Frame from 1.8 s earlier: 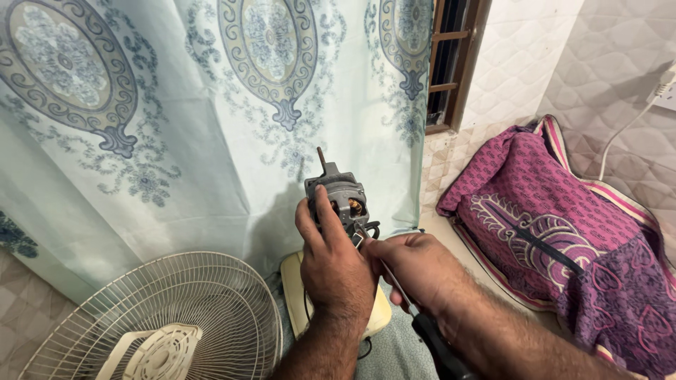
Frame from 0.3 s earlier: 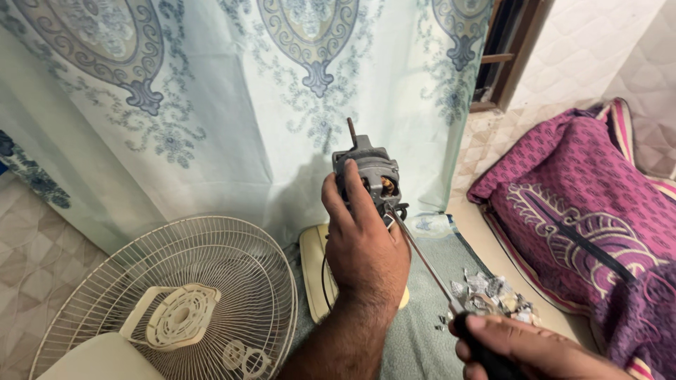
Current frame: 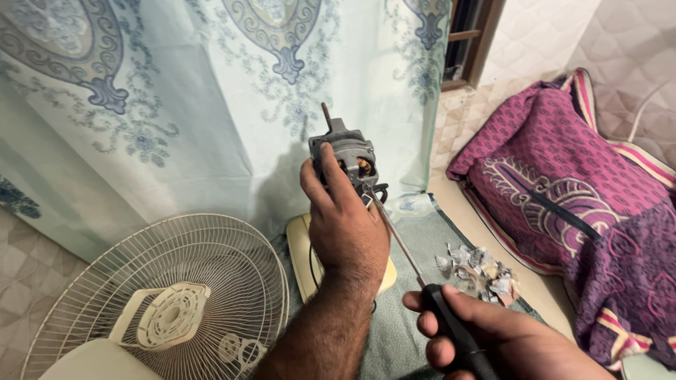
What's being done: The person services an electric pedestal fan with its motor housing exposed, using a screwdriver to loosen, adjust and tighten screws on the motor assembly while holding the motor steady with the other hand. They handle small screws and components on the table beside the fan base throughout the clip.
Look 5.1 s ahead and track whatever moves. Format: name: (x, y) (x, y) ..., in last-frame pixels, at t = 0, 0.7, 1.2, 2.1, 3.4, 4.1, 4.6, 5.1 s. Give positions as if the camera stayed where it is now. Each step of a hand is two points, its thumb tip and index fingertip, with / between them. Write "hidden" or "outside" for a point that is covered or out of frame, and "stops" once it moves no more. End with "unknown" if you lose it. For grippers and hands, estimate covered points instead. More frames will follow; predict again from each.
black-handled screwdriver: (427, 289) (431, 275) (429, 286) (438, 281) (434, 280) (434, 277) (427, 282) (426, 282)
left hand: (371, 205)/(321, 149) (368, 199)/(324, 146) (367, 201)/(323, 147) (365, 196)/(320, 145) (363, 196)/(319, 144) (343, 191)/(312, 144) (350, 186)/(317, 140) (361, 187)/(321, 142)
right hand: (449, 294)/(412, 305) (454, 291)/(444, 307) (453, 292)/(418, 313) (458, 276)/(448, 324) (454, 283)/(414, 299) (455, 280)/(420, 286) (445, 285)/(412, 294) (445, 287)/(413, 294)

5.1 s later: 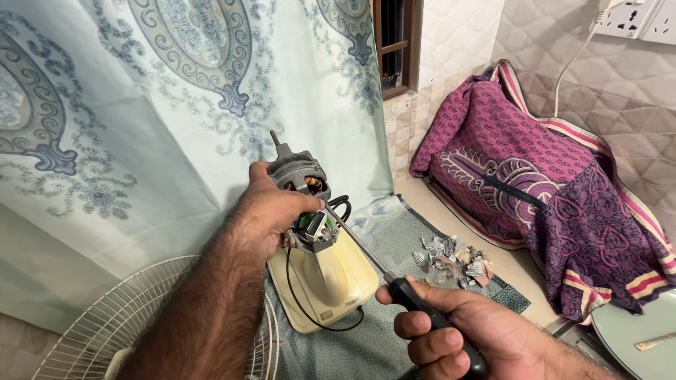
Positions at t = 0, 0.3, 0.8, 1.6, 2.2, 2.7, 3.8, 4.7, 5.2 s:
left hand: (321, 205)/(278, 169) (320, 205)/(277, 168) (320, 204)/(272, 168) (320, 208)/(281, 166) (321, 205)/(282, 167) (321, 207)/(282, 167) (313, 208)/(282, 168) (289, 134)/(245, 144) (318, 149)/(301, 162)
right hand: (413, 285)/(385, 298) (413, 285)/(393, 307) (406, 291)/(403, 317) (410, 293)/(413, 318) (416, 302)/(392, 318) (411, 294)/(400, 318) (402, 298)/(401, 311) (403, 294)/(406, 274) (405, 300)/(401, 291)

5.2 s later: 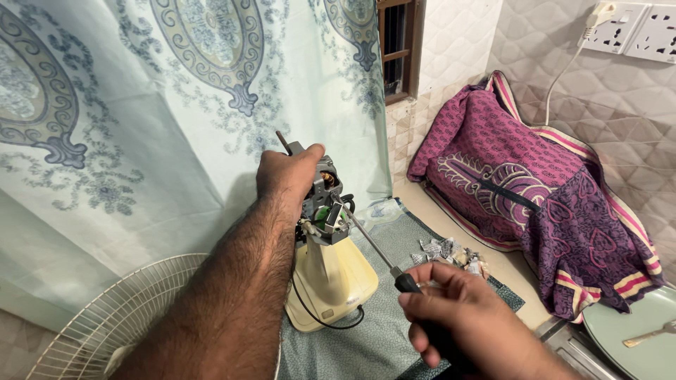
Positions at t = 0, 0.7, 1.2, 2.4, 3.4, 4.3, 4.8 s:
right hand: (405, 299)/(401, 291) (414, 292)/(404, 292) (427, 269)/(399, 285) (399, 300)/(398, 285) (426, 272)/(395, 279) (423, 274)/(397, 283) (425, 268)/(396, 278)

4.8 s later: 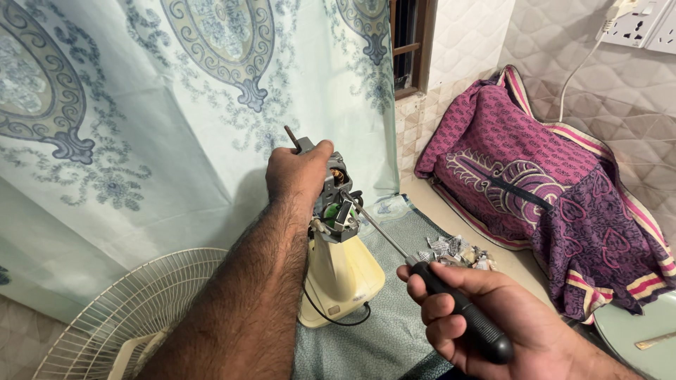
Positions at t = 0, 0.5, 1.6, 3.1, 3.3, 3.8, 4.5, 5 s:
black-handled screwdriver: (417, 266) (417, 276) (414, 270) (411, 280) (424, 271) (414, 276) (418, 270) (415, 269)
right hand: (434, 266)/(405, 275) (421, 296)/(418, 275) (427, 275)/(422, 279) (404, 297)/(401, 290) (418, 294)/(418, 274) (416, 295)/(409, 288) (434, 274)/(416, 285) (433, 267)/(423, 284)

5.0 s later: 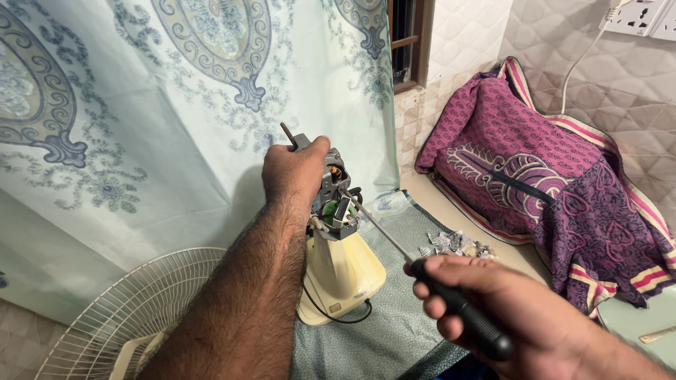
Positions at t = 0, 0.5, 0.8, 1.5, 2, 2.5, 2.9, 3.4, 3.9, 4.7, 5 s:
right hand: (433, 264)/(423, 281) (423, 291)/(423, 267) (434, 264)/(403, 271) (436, 267)/(411, 272) (423, 288)/(419, 267) (421, 289)/(408, 277) (423, 275)/(408, 276) (413, 288)/(408, 269) (435, 258)/(405, 273) (416, 282)/(405, 276) (413, 293)/(408, 279)

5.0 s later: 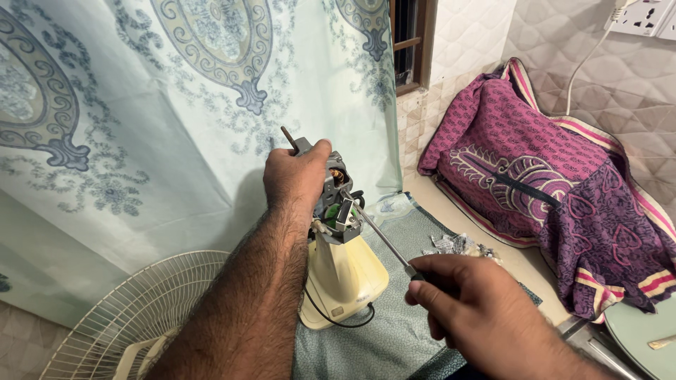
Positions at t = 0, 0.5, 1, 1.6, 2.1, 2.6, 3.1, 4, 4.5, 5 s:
right hand: (416, 296)/(411, 282) (422, 294)/(401, 280) (425, 267)/(396, 279) (416, 296)/(411, 284) (417, 298)/(413, 289) (419, 281)/(400, 288) (410, 282)/(408, 274) (411, 294)/(410, 285) (409, 274)/(386, 291) (408, 287)/(405, 289)

